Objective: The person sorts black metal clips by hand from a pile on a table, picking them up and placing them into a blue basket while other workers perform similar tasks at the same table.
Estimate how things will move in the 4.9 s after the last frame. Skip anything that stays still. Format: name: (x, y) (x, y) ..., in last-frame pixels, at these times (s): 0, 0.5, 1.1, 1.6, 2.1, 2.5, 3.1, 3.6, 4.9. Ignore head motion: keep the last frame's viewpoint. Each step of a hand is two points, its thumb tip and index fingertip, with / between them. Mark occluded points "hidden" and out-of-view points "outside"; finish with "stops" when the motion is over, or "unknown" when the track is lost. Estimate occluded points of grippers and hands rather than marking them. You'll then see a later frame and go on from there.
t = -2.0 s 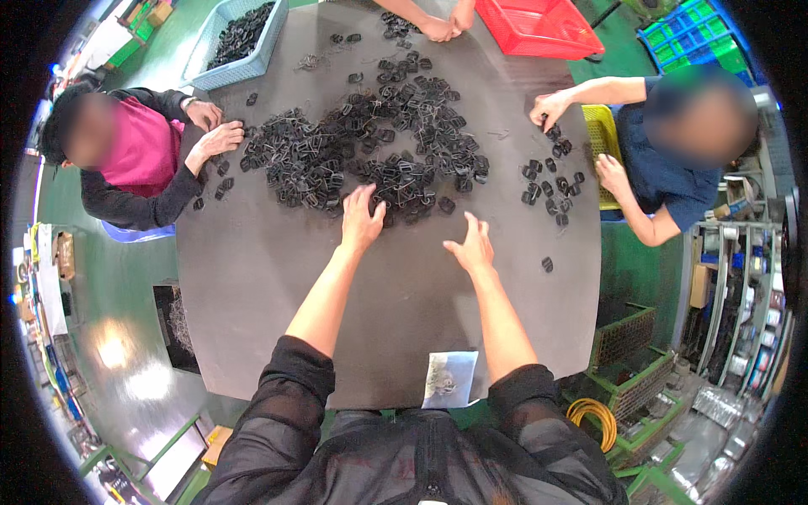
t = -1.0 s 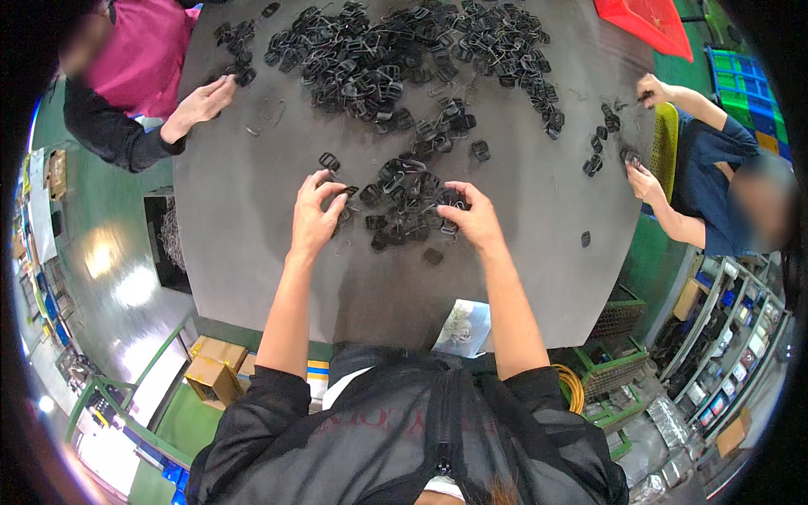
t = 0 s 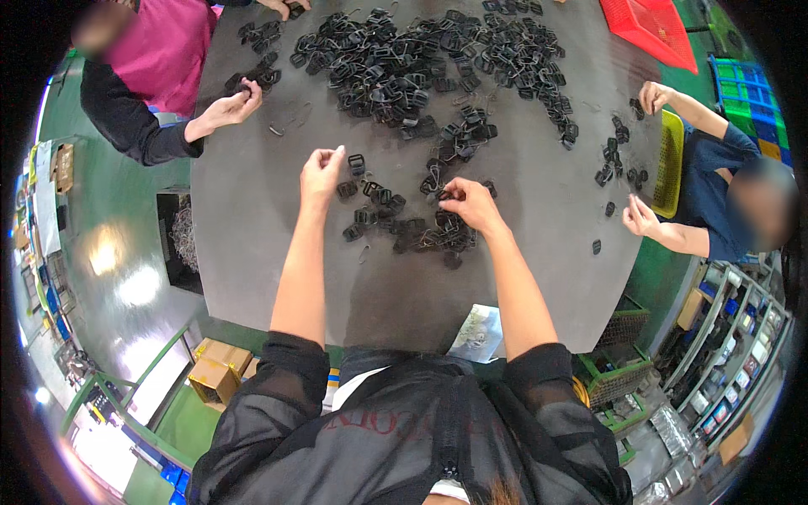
handful of black clips: hidden (321, 205) (315, 222) (362, 219) (330, 237) (373, 235) (369, 218) (341, 257) hidden
handful of black clips: hidden (385, 197) (374, 183) (426, 218) (410, 211) (429, 217) (464, 229) (435, 234) hidden
left hand: (342, 152)/(338, 156) (328, 193)/(331, 183) (316, 205)/(323, 217) (372, 221)/(360, 206) (340, 238)/(342, 224) (378, 239)/(367, 231) (382, 219)/(372, 214) (352, 247)/(357, 246) (382, 175)/(397, 175)
right hand: (444, 204)/(447, 193) (384, 201)/(399, 190) (379, 189)/(388, 176) (415, 208)/(413, 199) (402, 212)/(409, 205) (420, 206)/(432, 201) (453, 207)/(449, 207) (420, 229)/(428, 231) (375, 210)/(376, 199)

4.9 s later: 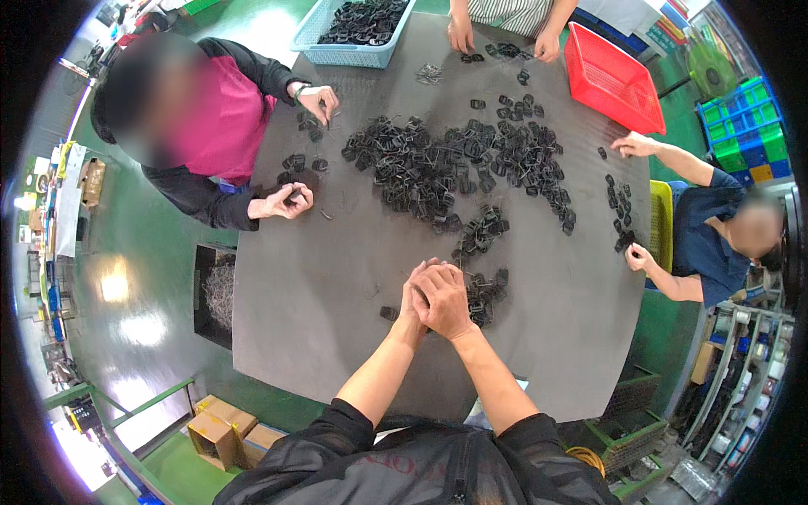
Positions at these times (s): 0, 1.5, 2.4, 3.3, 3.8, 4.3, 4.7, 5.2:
handful of black clips: hidden hidden (405, 305) (410, 277) (436, 256) (413, 289) (396, 315) (412, 308)
black metal clip: hidden (503, 277) (504, 279) (503, 273) (493, 311) (501, 315) (508, 318) (509, 320)
left hand: (418, 262)/(431, 262) (446, 312)/(447, 295) (409, 290)/(416, 291) (421, 256)/(428, 259) (440, 256)/(436, 253) (381, 284)/(371, 277) (398, 312)/(394, 310) (470, 284)/(463, 277)
right hand: (414, 289)/(415, 280) (463, 303)/(467, 293) (503, 277)/(502, 270) (500, 269)/(511, 272) (484, 293)/(480, 290) (442, 297)/(452, 296) (505, 315)/(505, 305) (503, 318)/(506, 307)

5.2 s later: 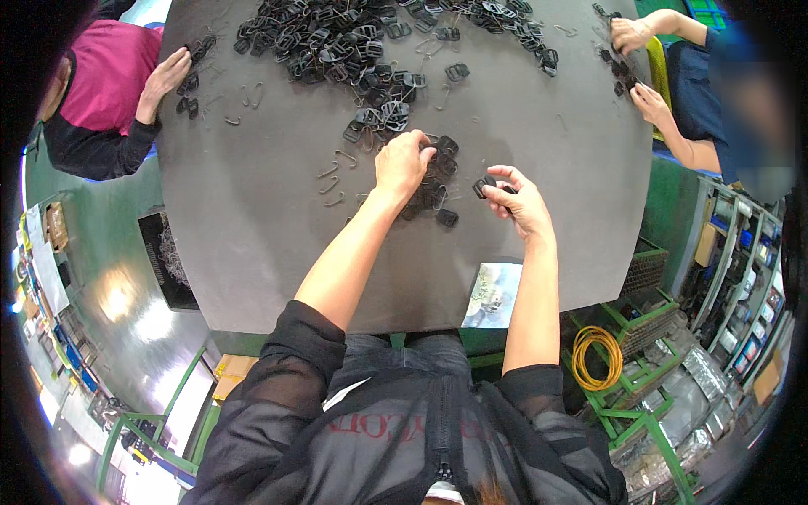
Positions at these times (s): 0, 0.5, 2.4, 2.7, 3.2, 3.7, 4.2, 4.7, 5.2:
tangled bunch of black clips and hooks: hidden (387, 103) (387, 103) (387, 103) (387, 103) (392, 107) (410, 144) (404, 189) (404, 189)
handful of black clips: (358, 196) (375, 178) (376, 137) (339, 30) outside hidden hidden hidden hidden
left hand: (433, 149)/(422, 142) (379, 153)/(386, 160) (356, 112)/(384, 103) (316, 18)/(330, 10) unknown
right hand: (485, 187)/(488, 173) (461, 74)/(483, 72) (362, 127)/(364, 116) (386, 87)/(387, 72) (438, 118)/(435, 110) (410, 134)/(430, 97) (428, 142)/(433, 125) (473, 165)/(477, 153) (492, 194)/(493, 186)

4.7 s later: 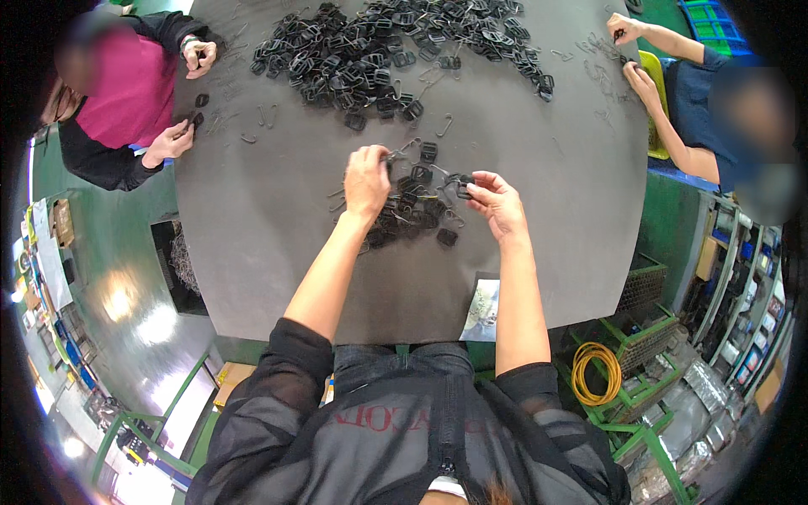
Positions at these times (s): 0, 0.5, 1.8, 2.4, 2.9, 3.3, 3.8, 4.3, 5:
handful of black clips: hidden hidden (484, 228) (460, 210) (433, 190) (424, 185) (437, 191) (485, 211) (450, 206)
handful of black clips: hidden hidden hidden (362, 182) (353, 189) (359, 197) (362, 199) (369, 211) (379, 227)
left hand: (391, 165)/(389, 153) (434, 159)/(427, 139) (420, 211)/(419, 210) (380, 186)/(366, 177) (348, 186)/(337, 186) (361, 196)/(350, 192) (375, 199)/(364, 196) (409, 206)/(397, 192) (384, 211)/(380, 207)
right hand: (471, 187)/(475, 176) (489, 215)/(490, 207) (494, 232)/(496, 229) (454, 169)/(459, 166) (410, 173)/(414, 166) (408, 181)/(415, 178) (429, 198)/(437, 189) (479, 205)/(481, 212) (447, 209)/(451, 202)

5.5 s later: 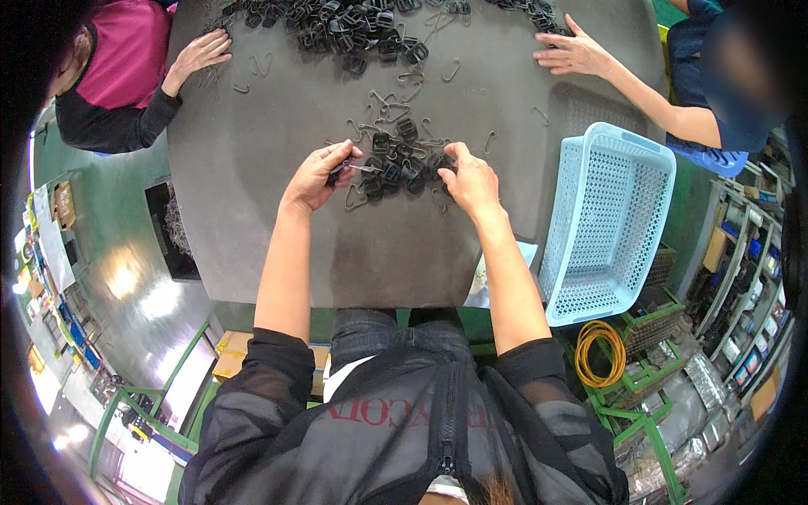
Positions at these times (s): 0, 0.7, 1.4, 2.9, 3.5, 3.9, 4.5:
handful of black clips: (447, 167) (449, 179) hidden (580, 234) stops
handful of black clips: (338, 169) (344, 184) (418, 200) (585, 205) (583, 197) hidden hidden
handful of black clips: hidden hidden hidden hidden (448, 185) (434, 161) (440, 155)
left hand: (354, 145)/(365, 153) (358, 152)/(369, 161) (432, 186)/(435, 183) (591, 221)/(584, 214) (408, 162)/(406, 145) (355, 168)/(350, 173) (327, 152)/(327, 164)
right hand: (444, 168)/(453, 154) (445, 169)/(456, 162) (485, 194)/(490, 193) (619, 249)/(618, 247) (445, 194)/(459, 173) (441, 141)/(443, 137) (436, 137)/(439, 137)

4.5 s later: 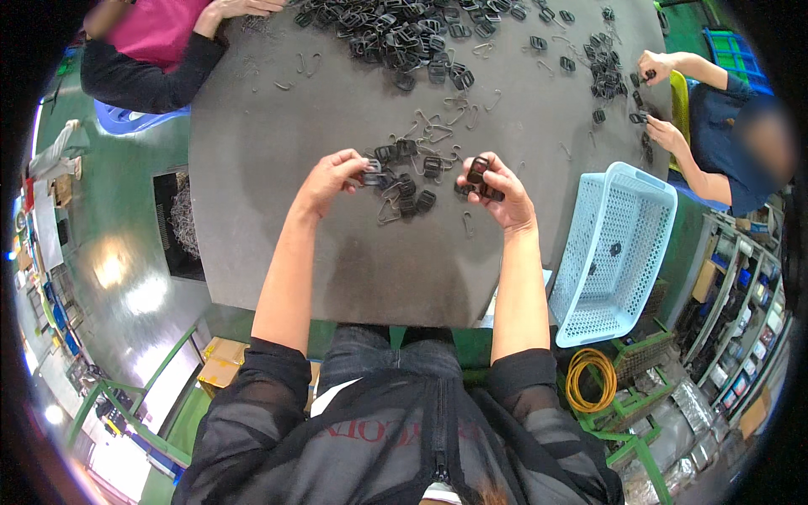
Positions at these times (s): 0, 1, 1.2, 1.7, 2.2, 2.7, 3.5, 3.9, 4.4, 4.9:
handful of black clips: (482, 181) (463, 168) (411, 148) (513, 206) (476, 186) (476, 216) (538, 221) (607, 247) stops
handful of black clips: (371, 173) (363, 173) (348, 185) (385, 193) hidden hidden (501, 199) (606, 244) stops
black metal clip: hidden hidden hidden hidden hidden (409, 212) (409, 212) (409, 212) (405, 212) (616, 243)
left hand: (368, 164)/(365, 176) (374, 170)/(373, 171) (359, 160)/(366, 169) (389, 193)/(382, 187) (395, 179)/(380, 185) (392, 190)/(386, 181) (510, 211)/(494, 200) (604, 239)/(607, 213) (359, 206)/(331, 189) (485, 152)/(481, 116)
right hand: (479, 163)/(480, 164) (451, 145)/(451, 147) (412, 150)/(427, 142) (506, 190)/(509, 185) (469, 190)/(477, 184) (461, 200)/(454, 197) (530, 227)/(540, 220) (617, 245)/(628, 242) (405, 216)/(411, 200) (602, 236)/(609, 236)

